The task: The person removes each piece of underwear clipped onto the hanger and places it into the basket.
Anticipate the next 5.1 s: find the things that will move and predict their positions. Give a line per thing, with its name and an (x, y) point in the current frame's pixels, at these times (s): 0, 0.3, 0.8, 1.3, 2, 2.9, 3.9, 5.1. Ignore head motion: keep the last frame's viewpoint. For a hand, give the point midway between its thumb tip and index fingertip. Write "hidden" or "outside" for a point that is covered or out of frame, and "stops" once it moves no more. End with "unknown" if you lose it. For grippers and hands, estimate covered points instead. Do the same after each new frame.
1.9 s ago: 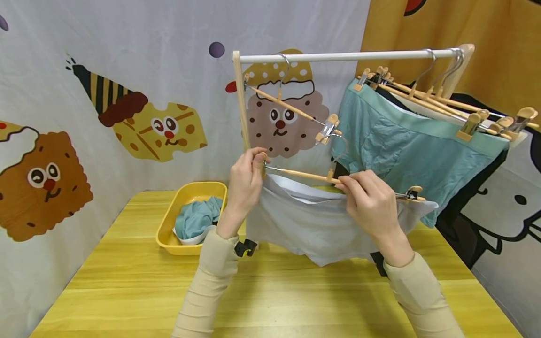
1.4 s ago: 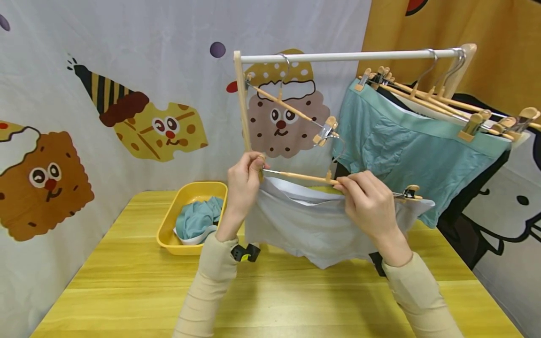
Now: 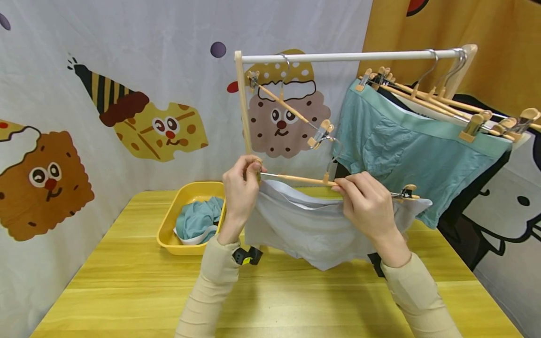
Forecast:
gray underwear: (320, 228) (338, 247) (362, 267) (362, 267) (360, 270) (360, 269) (353, 246) (352, 247)
wooden clip hanger: (325, 182) (326, 183) (326, 182) (325, 182) (313, 187) (305, 189) (289, 185) (288, 185)
left hand: (262, 160) (262, 160) (263, 161) (263, 154) (307, 185) (304, 189) (288, 184) (288, 185)

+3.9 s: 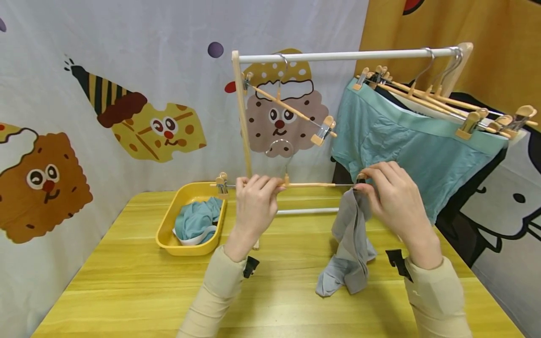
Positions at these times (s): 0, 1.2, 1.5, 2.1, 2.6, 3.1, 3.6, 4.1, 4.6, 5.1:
gray underwear: (352, 244) (350, 246) (350, 246) (350, 246) (336, 263) (336, 263) (336, 263) (336, 263) (336, 263) (349, 266)
wooden clip hanger: (287, 184) (287, 184) (287, 184) (287, 185) (286, 184) (285, 183) (297, 187) (301, 189) (309, 183) (311, 184)
left hand: (287, 183) (287, 184) (287, 184) (288, 184) (285, 184) (286, 182) (296, 188) (300, 189) (316, 203) (356, 259)
right hand: (362, 181) (363, 180) (363, 179) (363, 180) (360, 181) (354, 168) (318, 188) (320, 190) (329, 186) (330, 186)

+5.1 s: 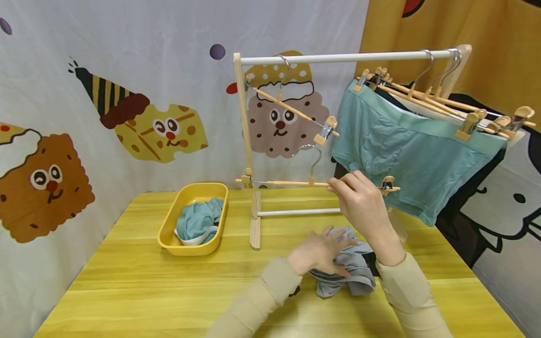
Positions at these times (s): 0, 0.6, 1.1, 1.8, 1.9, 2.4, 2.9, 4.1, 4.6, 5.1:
gray underwear: (350, 266) (352, 264) (341, 268) (310, 249) (302, 245) (265, 227) (222, 204) (206, 211) (206, 221) (191, 218)
wooden clip hanger: (312, 184) (315, 184) (315, 184) (319, 184) (320, 184) (320, 184) (319, 185) (319, 187) (323, 186) (327, 185)
left hand: (357, 260) (355, 273) (345, 262) (314, 241) (308, 236) (269, 214) (224, 192) (206, 213) (216, 196) (252, 165)
right hand: (331, 186) (334, 187) (335, 187) (338, 186) (339, 186) (340, 187) (339, 188) (339, 191) (344, 190) (347, 187)

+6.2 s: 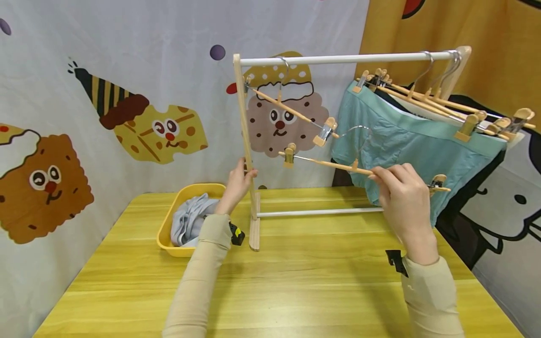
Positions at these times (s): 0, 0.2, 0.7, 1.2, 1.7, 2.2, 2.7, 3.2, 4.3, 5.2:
wooden clip hanger: (354, 169) (360, 164) (365, 145) (356, 119) (343, 98) (324, 102) (313, 105) (310, 104) (315, 104) (315, 104)
teal underwear: (413, 150) (413, 150) (413, 150) (413, 150) (413, 150) (413, 150) (413, 150) (413, 150) (413, 150) (400, 151)
right hand: (375, 172) (379, 167) (383, 149) (376, 120) (361, 99) (343, 103) (331, 107) (328, 108) (383, 92) (429, 100)

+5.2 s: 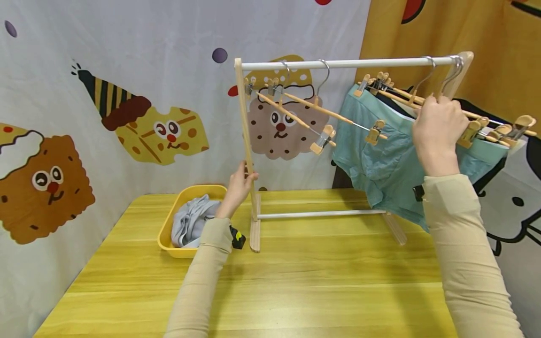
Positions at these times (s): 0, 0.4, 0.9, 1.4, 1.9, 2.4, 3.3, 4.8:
teal underwear: (400, 156) (399, 155) (400, 155) (397, 152) (395, 158) (386, 174) (366, 192) (359, 205)
wooden clip hanger: (412, 103) (411, 103) (412, 103) (414, 97) (409, 105) (401, 118) (375, 147) (379, 168)
right hand: (430, 104) (429, 104) (429, 103) (433, 99) (428, 106) (416, 120) (391, 150) (399, 174)

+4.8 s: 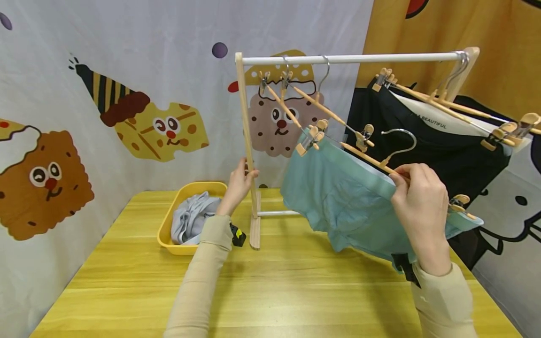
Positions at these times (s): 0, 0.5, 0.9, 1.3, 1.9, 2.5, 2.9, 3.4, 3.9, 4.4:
teal underwear: (362, 204) (355, 208) (351, 210) (347, 214) (338, 216) (334, 218) (330, 218) (326, 218) stops
wooden clip hanger: (383, 166) (377, 169) (368, 174) (363, 175) (351, 179) (345, 181) (343, 181) (341, 180) stops
left hand: (257, 165) (257, 164) (251, 158) (253, 148) (277, 148) (278, 152) (277, 156) (274, 156) stops
right hand: (401, 172) (394, 175) (387, 179) (382, 181) (369, 184) (364, 186) (360, 186) (359, 184) stops

